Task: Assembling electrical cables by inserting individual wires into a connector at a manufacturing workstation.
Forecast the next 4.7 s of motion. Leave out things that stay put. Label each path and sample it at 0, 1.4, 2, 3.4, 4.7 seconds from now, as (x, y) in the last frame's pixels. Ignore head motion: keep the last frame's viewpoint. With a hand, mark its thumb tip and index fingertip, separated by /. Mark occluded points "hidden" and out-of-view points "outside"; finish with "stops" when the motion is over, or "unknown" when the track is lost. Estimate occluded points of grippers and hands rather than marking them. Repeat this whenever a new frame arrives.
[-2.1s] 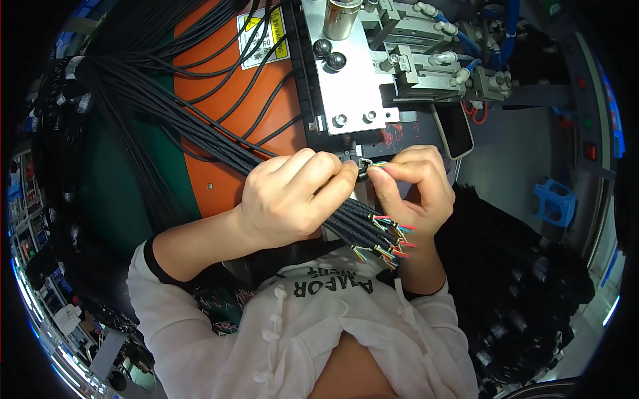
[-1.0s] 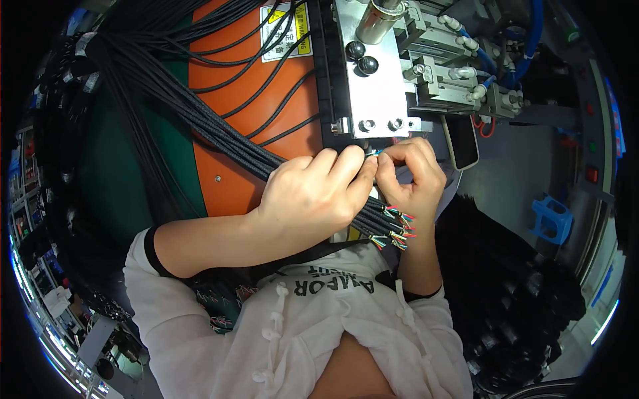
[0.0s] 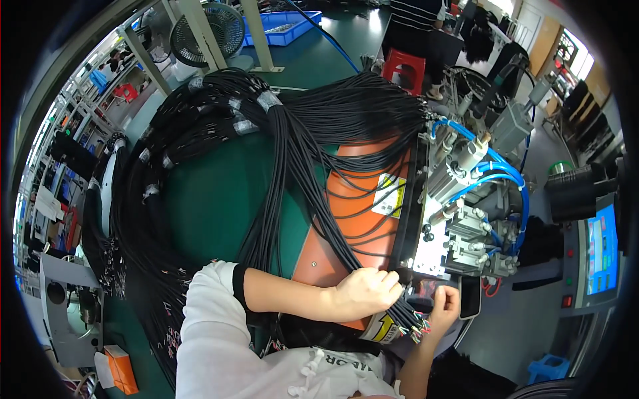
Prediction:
bundle of black cables with colored wire ends: (321, 212) (321, 207) (313, 204) (329, 226) (325, 240)
left hand: (387, 295)/(397, 285) (403, 298)/(416, 290) (395, 299)/(405, 291) (394, 301)/(401, 295) (386, 300)/(406, 292)
right hand: (437, 288)/(434, 291) (424, 297)/(438, 294) (417, 292)/(425, 290) (411, 299)/(420, 300) (412, 293)/(415, 296)

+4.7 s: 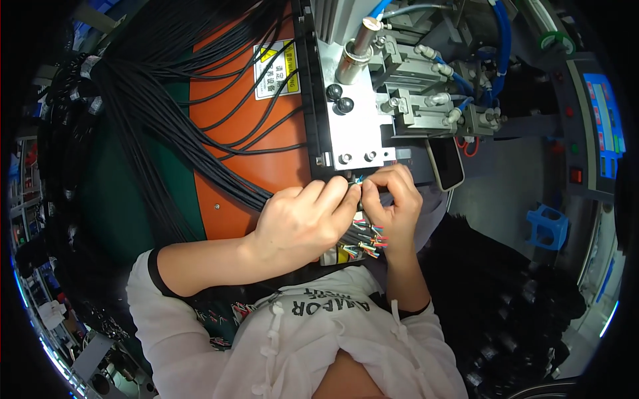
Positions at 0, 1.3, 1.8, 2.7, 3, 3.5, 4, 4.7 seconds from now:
bundle of black cables with colored wire ends: (212, 170) (199, 141) (196, 148) (194, 146) (200, 151) (204, 159) (209, 160) (201, 154)
left hand: (332, 207)/(354, 188) (329, 206)/(344, 192) (334, 228)/(355, 202) (340, 215)/(347, 200) (332, 208)/(351, 194) (328, 205)/(357, 187) (327, 201)/(350, 182) (320, 198)/(321, 189)
right hand: (366, 181)/(371, 185) (358, 213)/(360, 205) (374, 199)/(385, 193) (362, 202)/(374, 198) (373, 200)/(382, 200) (370, 179)/(374, 180) (364, 179)/(368, 181) (357, 196)/(359, 190)

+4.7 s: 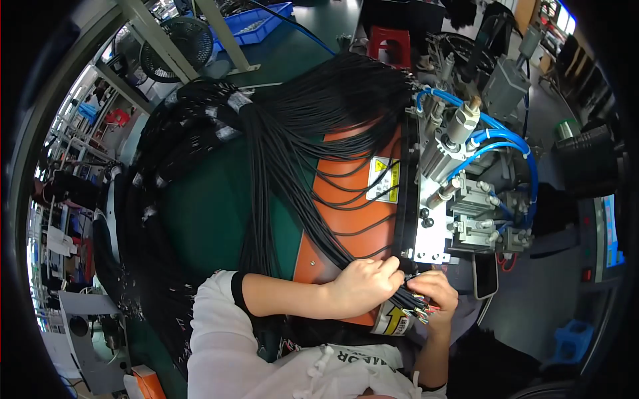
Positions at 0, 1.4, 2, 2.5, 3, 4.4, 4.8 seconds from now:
bundle of black cables with colored wire ends: (310, 219) (330, 226) (325, 232) (328, 233) (317, 229) (327, 228) (319, 225)
left hand: (386, 280)/(388, 274) (394, 289)/(406, 279) (395, 287)/(416, 276) (395, 285)/(413, 275) (386, 282)/(393, 273) (397, 288)/(409, 279) (393, 291)/(413, 278)
right hand: (412, 284)/(416, 280) (424, 279)/(430, 284) (424, 275)/(428, 278) (422, 276)/(425, 278) (426, 270)/(427, 272) (420, 289)/(427, 287) (423, 277)/(427, 278)

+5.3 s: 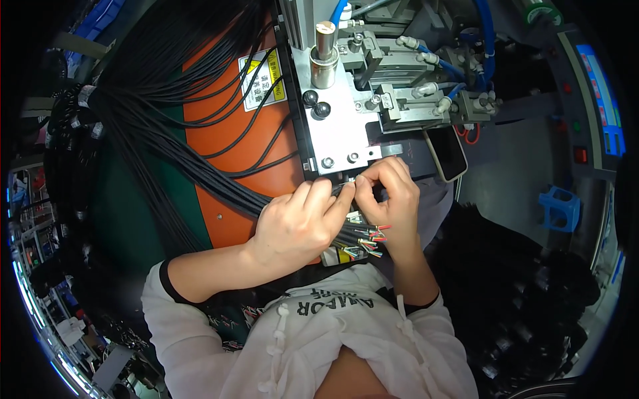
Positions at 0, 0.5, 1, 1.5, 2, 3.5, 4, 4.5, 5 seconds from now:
bundle of black cables with colored wire ends: (208, 178) (213, 176) (191, 163) (214, 173) (200, 171) stops
left hand: (324, 209)/(340, 184) (332, 205)/(345, 184) (285, 200)/(303, 182) (314, 209)/(342, 192) (333, 213)/(335, 199) (329, 200)/(354, 185) (326, 198)/(350, 182) (324, 200)/(337, 185) (333, 213)/(347, 198)
right hand: (364, 181)/(369, 182) (361, 181)/(363, 184) (345, 168)/(350, 165) (350, 210)/(360, 201) (348, 205)/(359, 195) (359, 185)/(364, 185) (362, 179)/(367, 180) (360, 177)/(365, 171) (363, 214)/(371, 207)

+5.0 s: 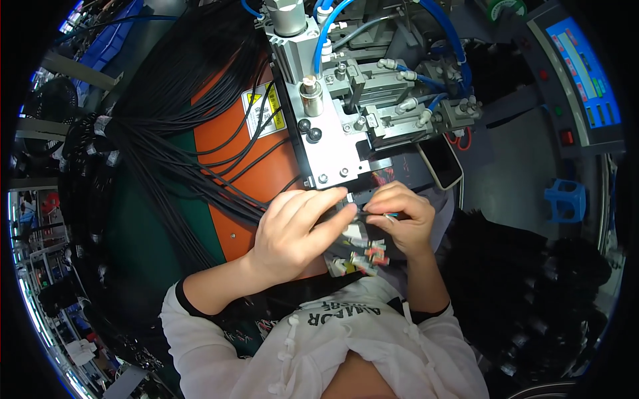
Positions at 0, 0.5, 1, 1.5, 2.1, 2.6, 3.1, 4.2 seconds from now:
bundle of black cables with colored wire ends: (218, 194) (221, 189) (220, 191) (223, 198) (218, 199) (230, 171) (233, 180) (227, 197)
left hand: (334, 222)/(345, 207) (333, 229)/(336, 208) (329, 229)/(339, 206) (327, 226)/(343, 200) (333, 220)/(338, 206) (340, 204)/(332, 200) (360, 221)/(355, 214) (333, 225)/(351, 208)
right hand: (362, 222)/(369, 215) (359, 208)/(368, 199) (370, 205)/(377, 204) (361, 193)/(367, 195) (367, 187)/(366, 189) (390, 179)/(393, 176) (398, 196)/(394, 191) (368, 206)/(372, 205)

